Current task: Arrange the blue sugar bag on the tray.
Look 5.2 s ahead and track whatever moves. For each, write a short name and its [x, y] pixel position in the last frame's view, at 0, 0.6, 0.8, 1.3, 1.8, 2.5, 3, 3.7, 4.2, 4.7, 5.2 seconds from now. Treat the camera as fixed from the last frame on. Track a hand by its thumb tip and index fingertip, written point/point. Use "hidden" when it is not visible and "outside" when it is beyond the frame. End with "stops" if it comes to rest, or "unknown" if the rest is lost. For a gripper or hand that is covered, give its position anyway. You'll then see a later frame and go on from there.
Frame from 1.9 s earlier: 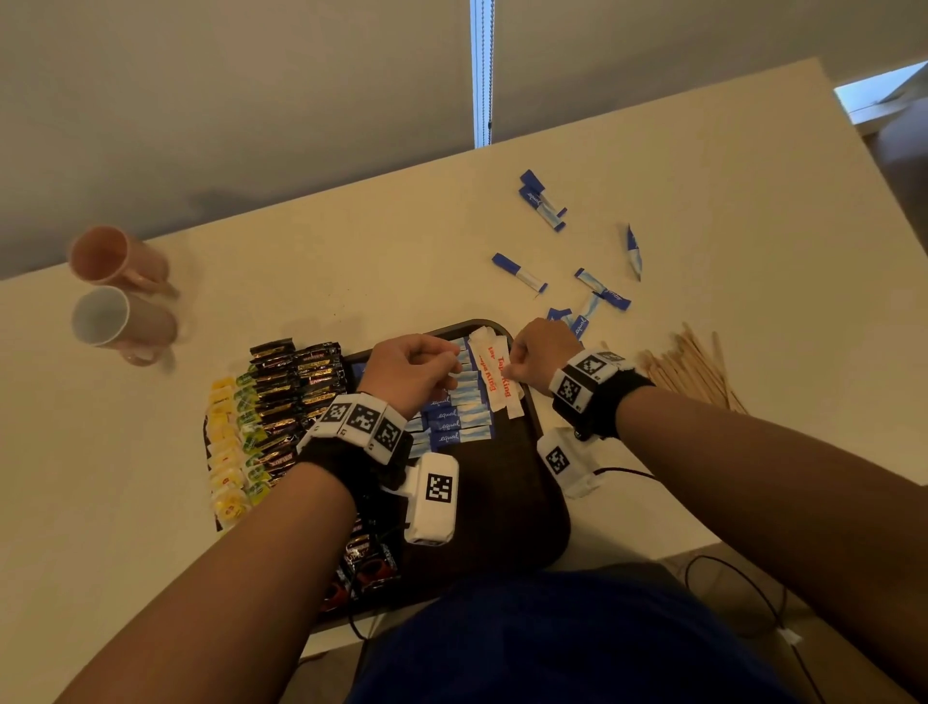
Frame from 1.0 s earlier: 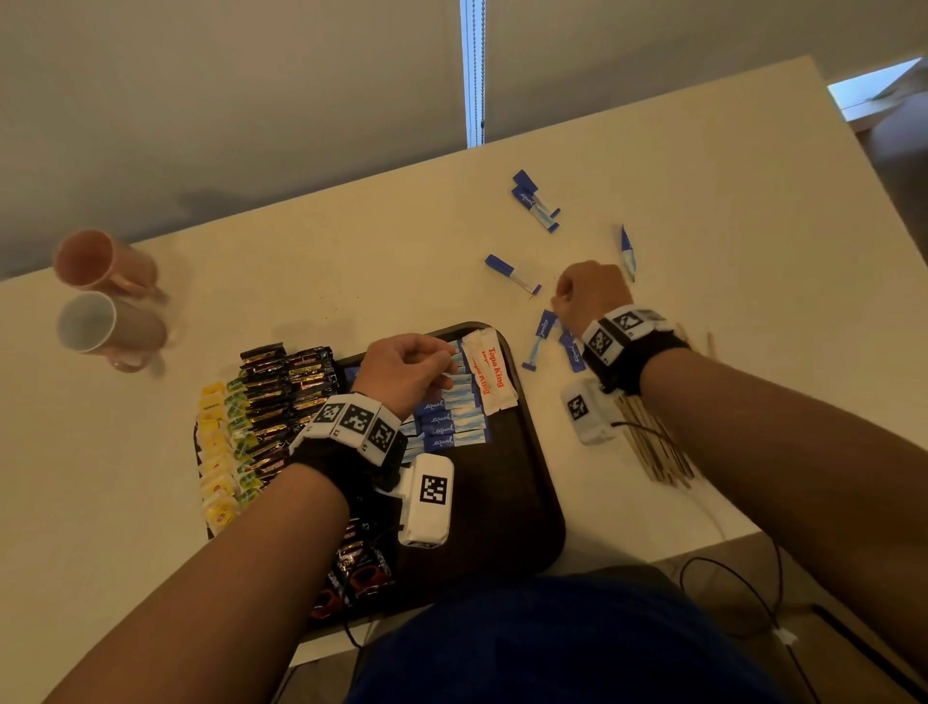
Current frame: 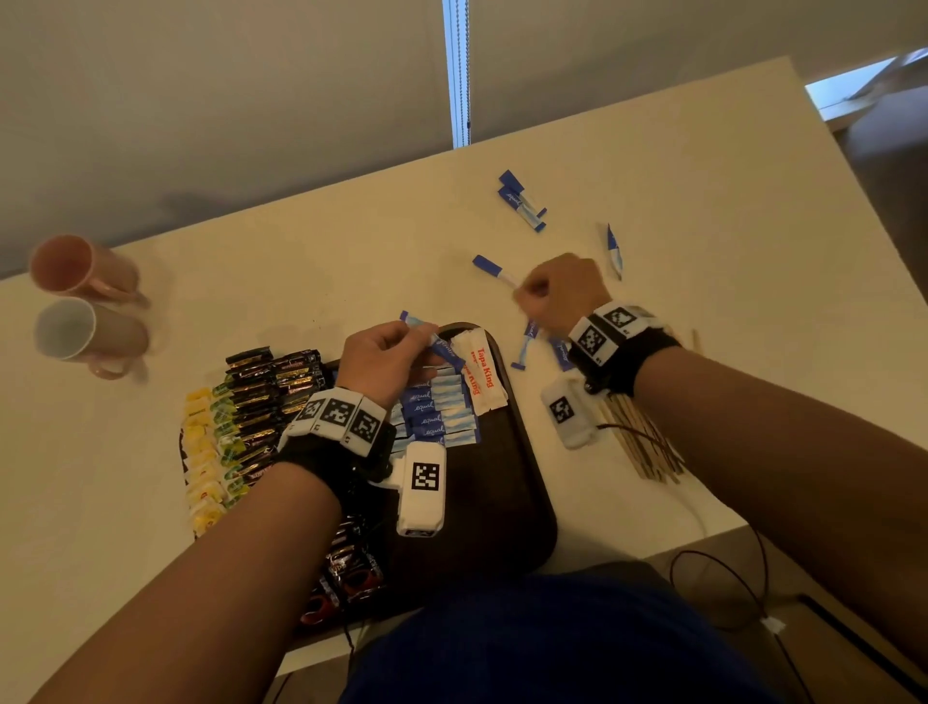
blue sugar sachet: [431, 340] [420, 349] [420, 350] [428, 341] [410, 346] [394, 335] [397, 310] [404, 297] [401, 313] [390, 306] [390, 298]
blue sugar sachet: [560, 350] [549, 309] [545, 304] [449, 315] [395, 291] [355, 249] [359, 291] hidden hidden hidden hidden
blue sugar sachet: [521, 192] [521, 192] [521, 192] [521, 192] [521, 192] [498, 235] [478, 247] [435, 302] [424, 305] [410, 307] [404, 303]
blue sugar sachet: [522, 209] [522, 209] [522, 209] [522, 209] [522, 209] [497, 255] [483, 253] [432, 334] [422, 337] [406, 331] hidden
blue sugar sachet: [613, 251] [613, 251] [613, 251] [613, 251] [613, 251] [613, 251] [613, 251] [613, 251] [601, 242] [508, 266] [411, 287]
blue sugar sachet: [496, 271] [496, 271] [496, 271] [496, 271] [496, 271] [496, 271] [496, 271] [496, 271] [496, 271] [505, 244] [427, 295]
left hand: [429, 329]/[438, 332] [420, 339]/[428, 345] [422, 339]/[429, 346] [431, 330]/[438, 319] [408, 309]/[425, 313] [401, 313]/[413, 311] [417, 313]/[410, 320] [435, 287]/[454, 309] [424, 314]/[443, 328] [413, 310]/[430, 330] [442, 294]/[421, 321]
right hand: [514, 294]/[523, 299] [545, 329]/[572, 300] [547, 326]/[572, 300] [449, 314]/[464, 321] [443, 294]/[439, 290] [501, 264]/[505, 246] [472, 264]/[467, 243] [454, 292]/[452, 287] [601, 249]/[621, 241] [519, 278]/[530, 268] [435, 311]/[439, 310]

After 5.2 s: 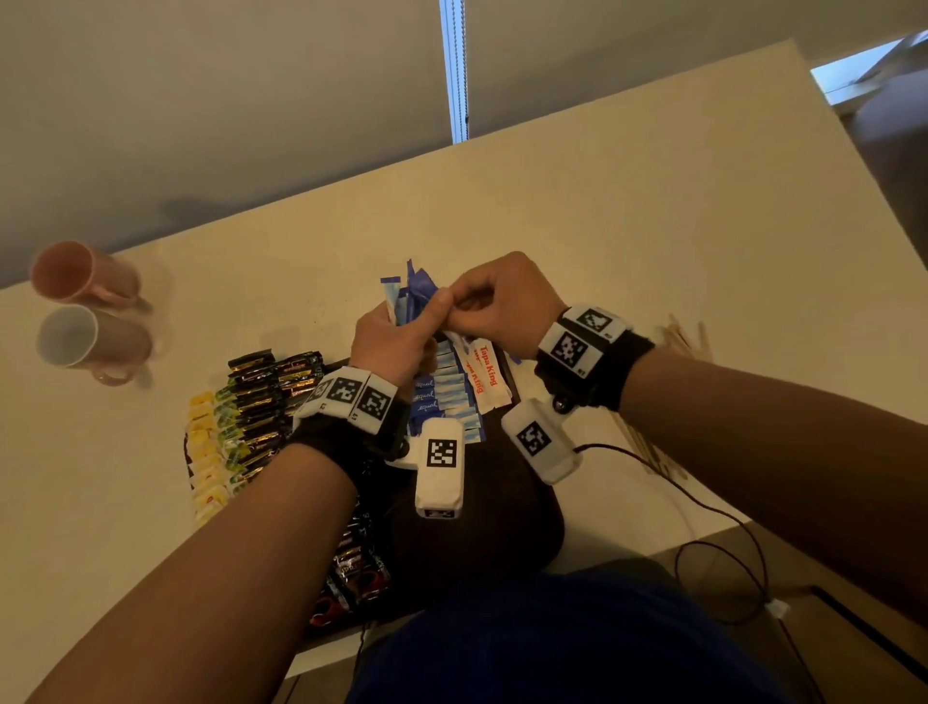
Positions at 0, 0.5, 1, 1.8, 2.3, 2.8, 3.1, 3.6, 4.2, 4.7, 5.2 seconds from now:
blue sugar sachet: [392, 298] [351, 319] [302, 372] [229, 425] [233, 420] [281, 416] [262, 409] [271, 404] [267, 392] [274, 404] [280, 402]
blue sugar sachet: [406, 302] [368, 324] [317, 383] [226, 445] [228, 438] [280, 440] [262, 432] [271, 427] [266, 406] [269, 416] [274, 410]
blue sugar sachet: [413, 286] [375, 308] [325, 361] [242, 418] [250, 409] [303, 408] [288, 403] [298, 398] [287, 379] [286, 392] [295, 389]
blue sugar sachet: [428, 298] [410, 366] [320, 496] outside outside hidden hidden hidden hidden outside hidden
blue sugar sachet: [529, 345] [528, 348] [484, 312] [432, 416] hidden hidden hidden hidden hidden hidden hidden
left hand: [445, 292]/[424, 320] [405, 310]/[418, 335] [357, 363]/[368, 374] [285, 410]/[293, 428] [293, 407]/[294, 426] [341, 425]/[333, 428] [326, 415]/[328, 417] [332, 410]/[324, 415] [318, 384]/[325, 389] [320, 391]/[326, 399] [328, 408]/[333, 395]
right hand: [438, 309]/[441, 308] [530, 343]/[524, 329] [488, 315]/[486, 300] [426, 417]/[439, 411] [374, 409]/[390, 411] [324, 407]/[333, 408] [326, 391]/[326, 395] [322, 386]/[335, 404] [357, 421]/[359, 402] [397, 412]/[400, 405] [367, 391]/[377, 386]

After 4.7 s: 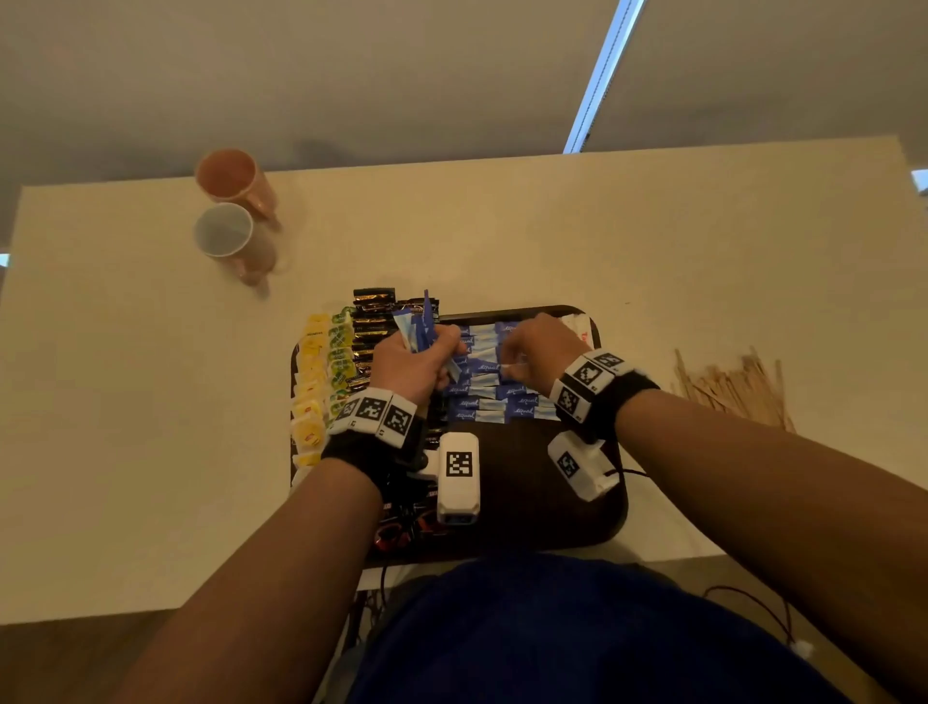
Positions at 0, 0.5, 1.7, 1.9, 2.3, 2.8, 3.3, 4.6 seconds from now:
blue sugar sachet: [406, 329] [413, 329] [447, 328] [429, 330] [415, 331] [408, 313] [411, 337] [434, 359]
blue sugar sachet: [419, 332] [425, 330] [458, 335] [453, 346] [445, 353] [427, 315] [425, 338] [463, 368]
blue sugar sachet: hidden hidden hidden hidden hidden [472, 339] [537, 396] [541, 409]
blue sugar sachet: [428, 319] [435, 319] [521, 273] [527, 316] [516, 353] hidden hidden hidden
left hand: [450, 328]/[451, 337] [452, 345]/[459, 334] [485, 335]/[489, 350] [467, 335]/[469, 347] [455, 334]/[453, 347] [463, 312]/[457, 321] [459, 341]/[456, 346] [459, 362]/[479, 356]
right hand: [499, 368]/[501, 364] [479, 342]/[483, 342] [522, 267]/[518, 277] [528, 314]/[523, 319] [520, 366]/[518, 359] [472, 343]/[481, 341] [533, 396]/[533, 392] [526, 377]/[528, 375]

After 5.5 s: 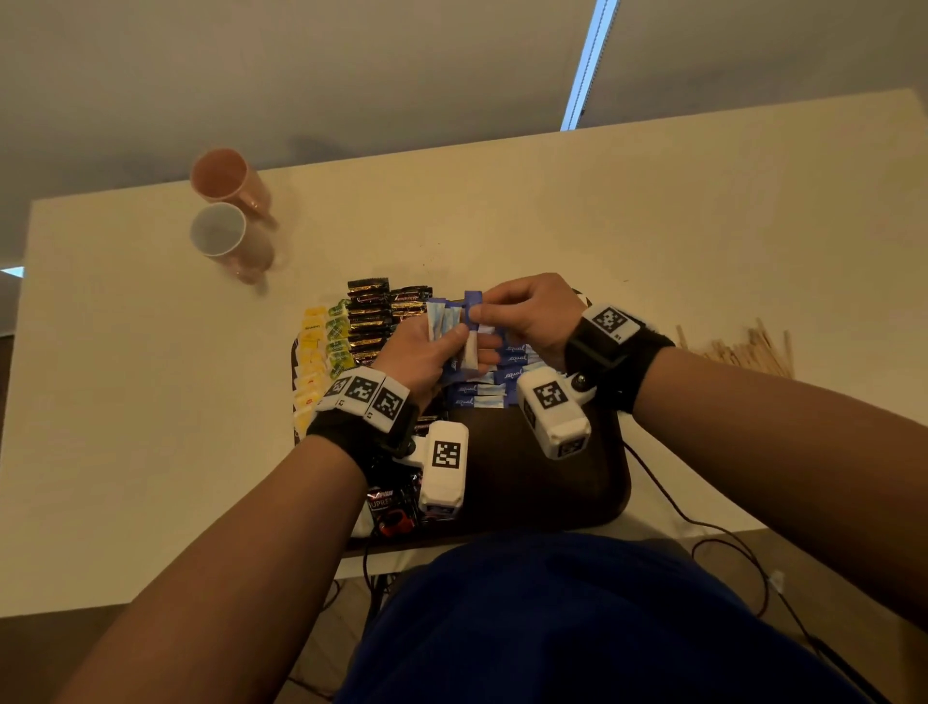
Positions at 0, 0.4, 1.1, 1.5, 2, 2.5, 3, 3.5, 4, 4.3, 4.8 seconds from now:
blue sugar sachet: [436, 319] [391, 313] [428, 318] [437, 313] [453, 306] [419, 294] [447, 297] [448, 309] [454, 310] [458, 319] [439, 313]
blue sugar sachet: hidden hidden [441, 320] [473, 318] [477, 327] [520, 313] hidden hidden hidden hidden hidden
left hand: [461, 323]/[479, 321] [412, 314]/[429, 314] [447, 325]/[463, 322] [460, 318]/[478, 328] [467, 314]/[481, 330] [430, 300]/[451, 317] [456, 312]/[475, 318] [456, 323]/[481, 337] [448, 318]/[442, 309] [430, 331]/[429, 324] [412, 327]/[412, 319]
right hand: [470, 313]/[476, 310] [478, 325]/[480, 322] [456, 295]/[462, 307] [481, 292]/[487, 298] [495, 300]/[493, 293] [542, 310]/[540, 314] [472, 275]/[471, 280] [459, 301]/[452, 288] [484, 273]/[486, 275] [498, 272]/[501, 273] [484, 284]/[495, 296]

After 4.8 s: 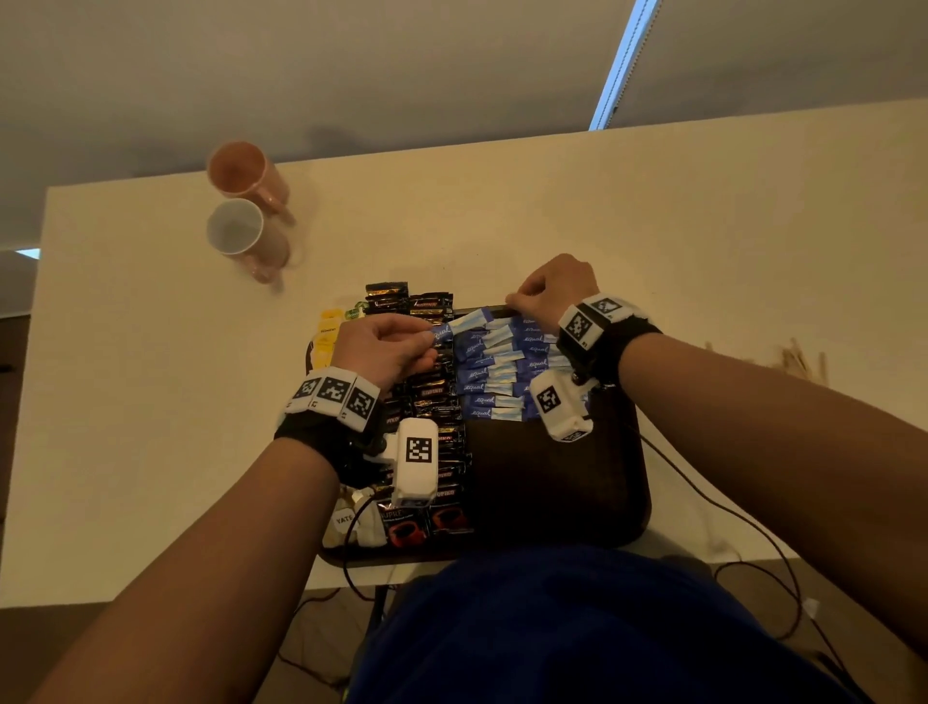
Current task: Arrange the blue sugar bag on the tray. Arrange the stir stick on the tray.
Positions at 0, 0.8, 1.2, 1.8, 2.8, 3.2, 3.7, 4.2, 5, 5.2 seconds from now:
blue sugar sachet: [460, 325] [494, 332] [488, 330] hidden hidden hidden hidden hidden hidden hidden
bunch of wooden stir sticks: [786, 363] [786, 363] [786, 363] [807, 410] [789, 392] [784, 380] [824, 357] [792, 323] [678, 321] [643, 329]
left hand: [430, 338]/[431, 330] [434, 343]/[437, 336] [418, 366]/[423, 361] [591, 373]/[607, 377] [711, 362]/[728, 367] [714, 356]/[732, 359] [714, 352]/[730, 355] [787, 326]/[778, 320] [649, 317]/[650, 322] [637, 332]/[624, 325]
right hand: [506, 293]/[516, 306] [514, 310]/[514, 310] [547, 319]/[542, 319] [729, 422]/[747, 414] [763, 416]/[818, 387] [778, 389]/[814, 373] [817, 376]/[851, 359] [792, 333]/[822, 324] [677, 329]/[671, 330] [642, 334]/[640, 335]

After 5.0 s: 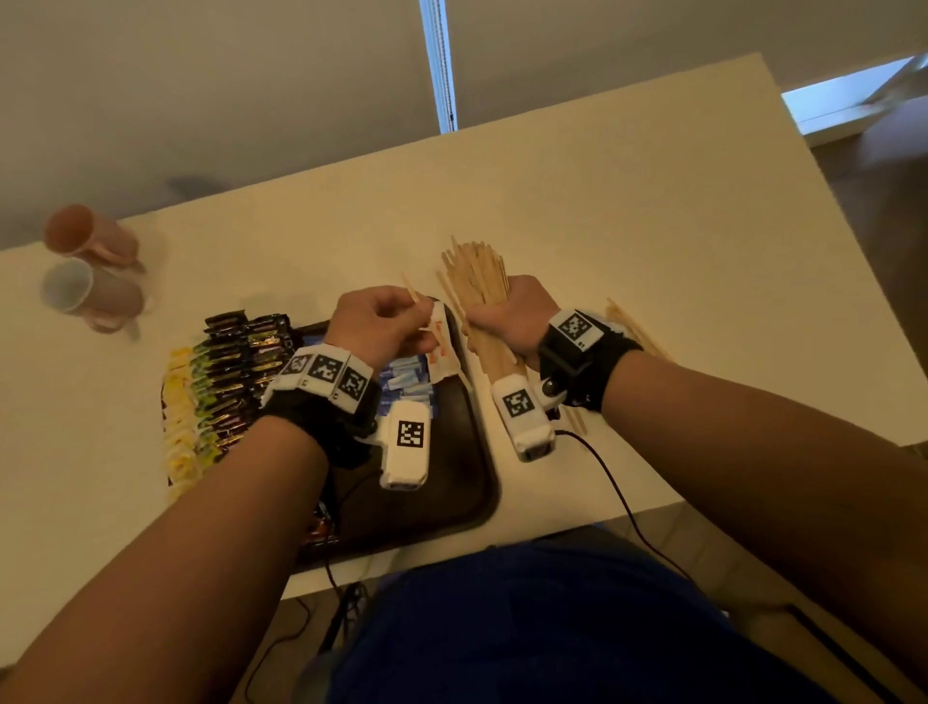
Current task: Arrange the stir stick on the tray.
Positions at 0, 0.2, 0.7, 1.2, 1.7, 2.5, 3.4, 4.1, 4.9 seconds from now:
bunch of wooden stir sticks: [484, 305] [452, 318] [420, 354] [390, 403] [400, 475] [419, 484] [431, 482] stops
bunch of wooden stir sticks: [631, 328] [631, 328] [631, 328] [631, 328] [631, 328] [631, 328] [631, 328] [598, 371] [547, 364]
left hand: [427, 307]/[430, 311] [419, 322]/[414, 318] [362, 337]/[361, 337] [322, 378]/[329, 373] [288, 395]/[302, 382] [303, 383]/[310, 374] [298, 380]/[307, 370] [373, 358]/[383, 351] [446, 363]/[461, 357]
right hand: [451, 313]/[462, 315] [418, 323]/[428, 325] [379, 379]/[392, 363] [342, 430]/[352, 412] [398, 501]/[393, 472] [414, 504]/[391, 448] [388, 462]/[393, 433] [531, 380]/[590, 328] [569, 387]/[575, 366]

